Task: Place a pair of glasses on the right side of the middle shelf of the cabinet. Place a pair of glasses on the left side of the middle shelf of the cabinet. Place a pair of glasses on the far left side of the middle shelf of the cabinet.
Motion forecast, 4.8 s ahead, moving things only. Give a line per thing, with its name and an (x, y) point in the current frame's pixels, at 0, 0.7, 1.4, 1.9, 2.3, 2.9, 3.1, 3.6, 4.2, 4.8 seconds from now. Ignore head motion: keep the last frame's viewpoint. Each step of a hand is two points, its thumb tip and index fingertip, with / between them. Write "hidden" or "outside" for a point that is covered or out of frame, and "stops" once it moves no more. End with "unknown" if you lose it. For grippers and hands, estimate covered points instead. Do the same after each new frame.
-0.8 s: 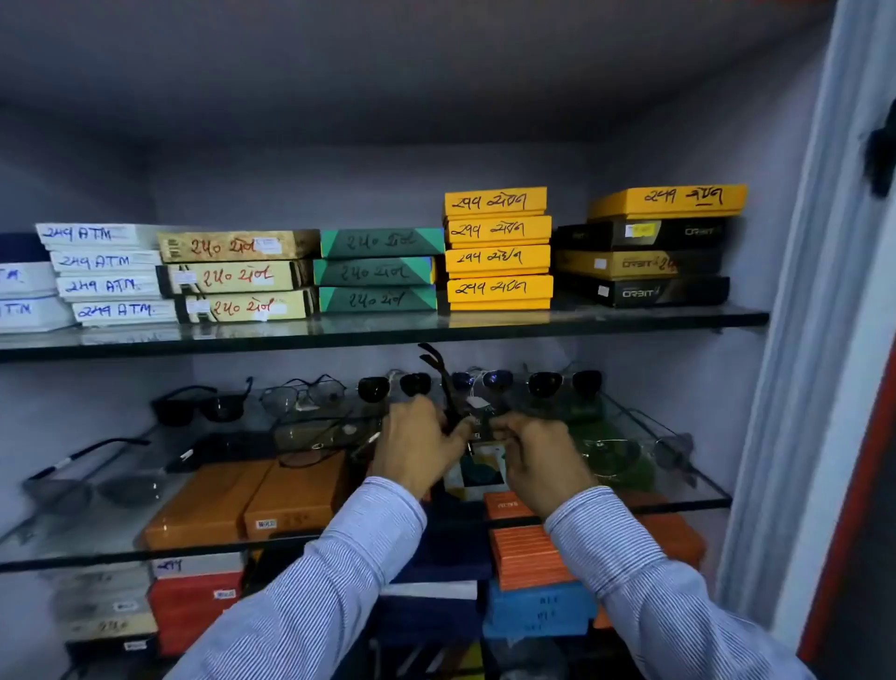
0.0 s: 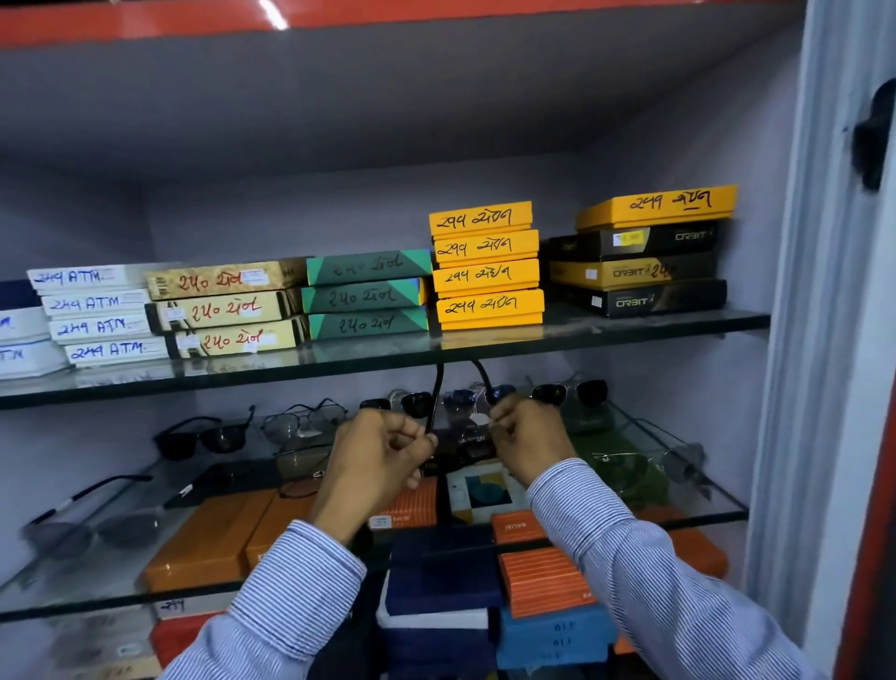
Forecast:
black thick-framed sunglasses: (463, 446) (479, 473) (504, 491) (490, 482) (490, 482) (490, 482) (490, 482) (490, 482) hidden hidden
dark-framed clear eyeglasses: (359, 475) (359, 475) (359, 475) (363, 469) (366, 465) (372, 461) (374, 488) (390, 509) stops
thin wire-framed eyeglasses: (304, 477) (304, 477) (304, 477) (304, 477) hidden hidden hidden hidden hidden (231, 492)
left hand: (431, 440)/(429, 443) (419, 445)/(424, 447) (457, 456)/(450, 455) (374, 448)/(380, 448) (356, 464)/(346, 469) (335, 456)/(335, 454) (319, 458)/(317, 456) (320, 482)/(323, 480) (310, 474)/(306, 467) (282, 465)/(278, 456)
right hand: (499, 425)/(494, 420) (526, 426)/(537, 432) (538, 448)/(566, 411) (503, 432)/(524, 434) (403, 437)/(404, 413) (395, 438)/(388, 429) (407, 435)/(413, 427) (421, 470)/(450, 439) (422, 465)/(441, 434) (359, 436)/(356, 431)

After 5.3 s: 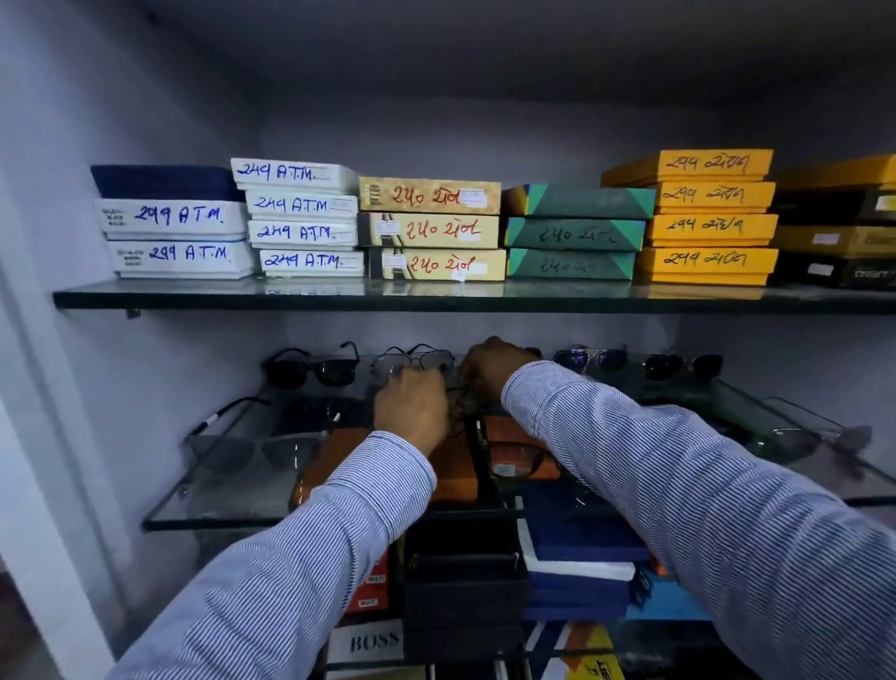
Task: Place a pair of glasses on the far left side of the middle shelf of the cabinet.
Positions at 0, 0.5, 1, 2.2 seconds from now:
thin wire-framed eyeglasses: (456, 402) (420, 397) (403, 454) (370, 467)
left hand: (424, 406)/(425, 392) (398, 386)/(393, 374) (319, 390)/(325, 394) (338, 416)/(328, 398)
right hand: (472, 390)/(471, 378) (447, 367)/(439, 367) (433, 381)/(447, 372) (442, 413)/(463, 392)

